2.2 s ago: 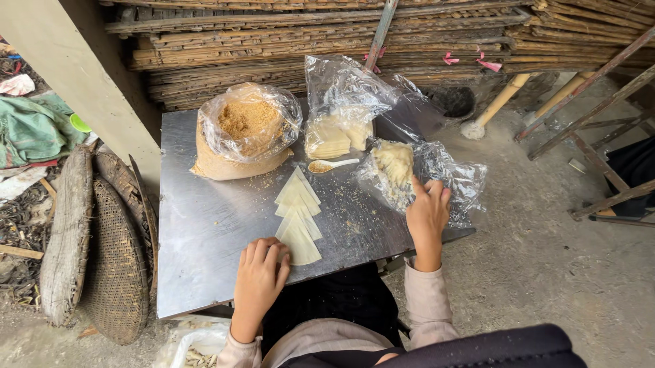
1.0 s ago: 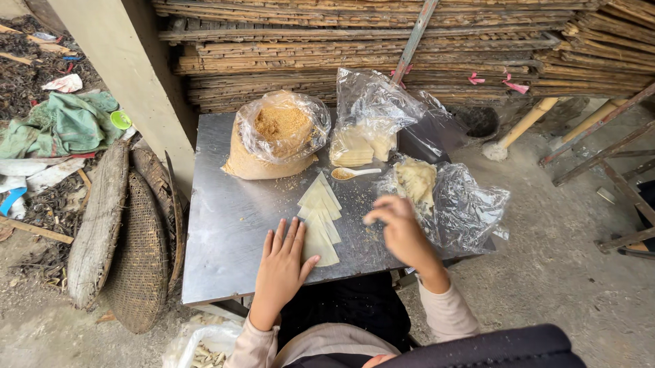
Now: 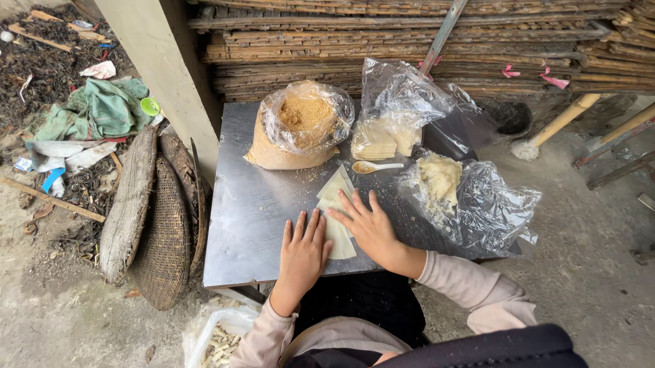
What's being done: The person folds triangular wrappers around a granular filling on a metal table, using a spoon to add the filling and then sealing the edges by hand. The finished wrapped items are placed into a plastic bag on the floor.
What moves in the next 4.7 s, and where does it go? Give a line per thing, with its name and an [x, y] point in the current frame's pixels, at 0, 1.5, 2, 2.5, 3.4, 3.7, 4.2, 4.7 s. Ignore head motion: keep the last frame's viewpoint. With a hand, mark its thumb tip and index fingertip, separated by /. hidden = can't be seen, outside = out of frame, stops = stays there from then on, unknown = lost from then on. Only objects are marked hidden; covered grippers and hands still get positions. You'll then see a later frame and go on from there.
left hand: [331, 241]/[321, 215] [325, 234]/[321, 205] [325, 232]/[318, 205] [324, 233]/[319, 205] [324, 233]/[319, 206] [323, 233]/[319, 205] [311, 259]/[316, 243] [314, 253]/[313, 244]
right hand: [354, 226]/[329, 206] [362, 188]/[332, 170] [361, 193]/[338, 175] [352, 188]/[349, 169] [362, 177]/[343, 165] [359, 170]/[340, 155] [388, 180]/[391, 175] [385, 181]/[385, 173]

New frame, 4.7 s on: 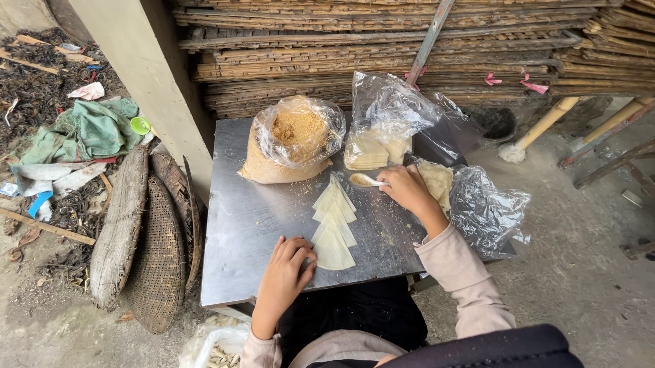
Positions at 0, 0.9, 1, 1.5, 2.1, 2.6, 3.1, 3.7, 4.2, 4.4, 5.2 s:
white plastic spoon: [367, 181] [301, 140] [296, 134] [331, 211] [339, 237] [342, 236] [341, 235] [357, 226] [381, 229] stops
left hand: [313, 265]/[312, 256] [317, 267]/[316, 261] [317, 266]/[316, 261] [315, 264]/[315, 259] [314, 265]/[313, 259] [315, 266]/[314, 260] [315, 266]/[315, 259] [317, 268]/[319, 258] [316, 277]/[331, 265] [316, 278]/[332, 265] [326, 267]/[328, 261]
right hand: [380, 190]/[380, 183] [309, 134]/[301, 142] [317, 125]/[310, 132] [351, 200]/[345, 205] [355, 243]/[350, 235] [360, 241]/[355, 236] [358, 243]/[353, 238] [373, 231]/[370, 230] [367, 264]/[368, 257] [349, 273]/[348, 260] [331, 276]/[333, 257]

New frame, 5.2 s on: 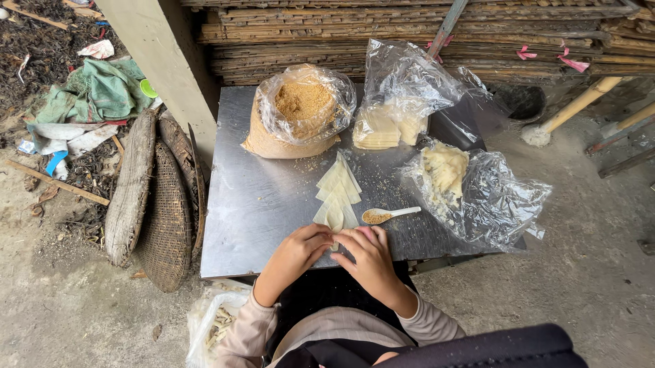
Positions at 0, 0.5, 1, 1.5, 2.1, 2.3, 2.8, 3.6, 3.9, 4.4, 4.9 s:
pale triangular wrapper: [335, 233] [334, 230] [332, 228] [331, 224] [331, 220] [335, 219] [333, 219] [336, 222] [336, 219] [333, 217] [335, 212]
left hand: [328, 247]/[330, 240] [329, 229]/[326, 222] [326, 231]/[325, 223] [328, 224]/[328, 218] [327, 224]/[330, 219] [329, 227]/[331, 220] [329, 225]/[329, 218] [331, 225]/[330, 220] [333, 222]/[332, 214] [331, 218]/[329, 212] [331, 221]/[331, 202]
right hand: [333, 256]/[336, 236] [336, 227]/[338, 226] [333, 235]/[336, 227] [334, 224]/[338, 221] [337, 229]/[337, 221] [339, 219]/[339, 219] [338, 221]/[337, 216] [340, 226]/[339, 217] [343, 222]/[337, 216] [336, 222]/[336, 211] [337, 217]/[338, 201]

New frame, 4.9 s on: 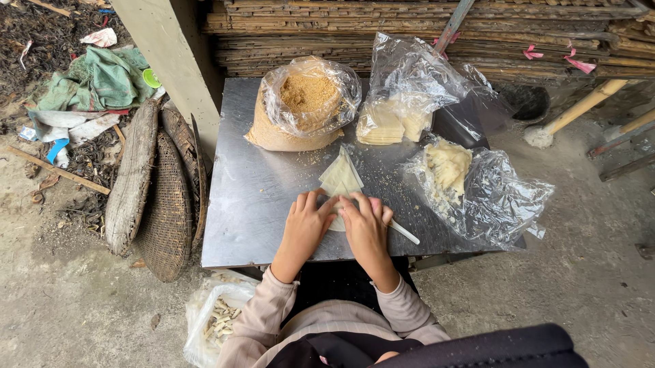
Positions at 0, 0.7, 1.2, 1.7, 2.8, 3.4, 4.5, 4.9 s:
white plastic spoon: [397, 227] [397, 227] [397, 227] [397, 227] [397, 227] [380, 217] [347, 232] [344, 234]
pale triangular wrapper: [338, 208] [339, 204] [336, 204] [343, 200] [319, 235] hidden hidden hidden
left hand: [334, 216]/[335, 197] [333, 219]/[334, 198] [333, 230]/[329, 221] [334, 234]/[328, 227] [312, 245]/[315, 228] [225, 319]/[223, 311] [322, 255]/[319, 242] [321, 250]/[318, 240]
right hand: [340, 212]/[341, 196] [341, 219]/[338, 208] [339, 222]/[336, 202] [341, 201]/[345, 183] [336, 233]/[339, 209] [401, 233]/[405, 227] [367, 235]/[367, 226] [371, 240]/[363, 231]

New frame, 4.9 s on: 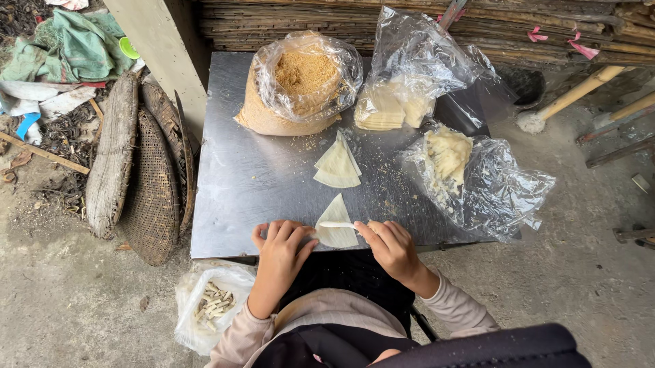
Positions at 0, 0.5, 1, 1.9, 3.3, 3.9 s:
white plastic spoon: [340, 225] [341, 226] [369, 208] stops
left hand: [315, 241]/[312, 231] [317, 240]/[315, 229] [325, 244]/[329, 233] [324, 235]/[325, 227] [325, 228]/[324, 220] [324, 226]/[323, 215]
right hand: [367, 230]/[358, 221] [367, 232]/[363, 223] [358, 251]/[359, 240] [333, 233]/[335, 228] [330, 230]/[331, 216] [331, 224]/[328, 212]

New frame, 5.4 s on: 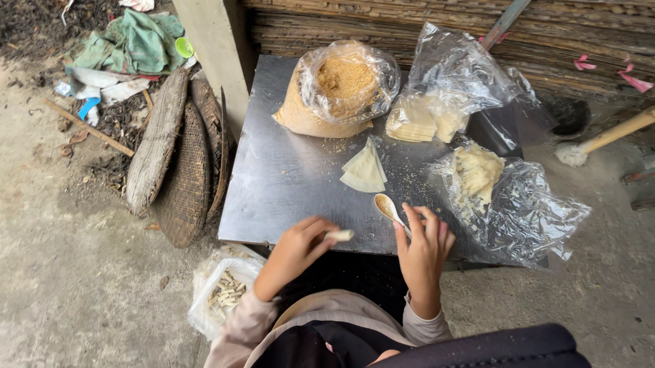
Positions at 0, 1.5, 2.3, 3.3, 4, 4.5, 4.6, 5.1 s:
white plastic spoon: [392, 214] [351, 90] [391, 171] [397, 168] [425, 171] stops
pale triangular wrapper: [362, 173] [376, 169] [375, 172] [377, 172] [376, 172] stops
left hand: [331, 243]/[332, 231] [358, 176]/[362, 164] [354, 184]/[358, 178] [358, 181]/[362, 174] [357, 186]/[367, 175] [361, 179]/[365, 173] [362, 175]/[366, 169] [368, 168]/[367, 164]
right hand: [395, 225]/[406, 208] [363, 82]/[352, 86] [413, 168]/[402, 165] [413, 166]/[406, 163] [402, 188]/[388, 184] [374, 191]/[373, 175] [372, 188]/[375, 173] [373, 171]/[374, 167]

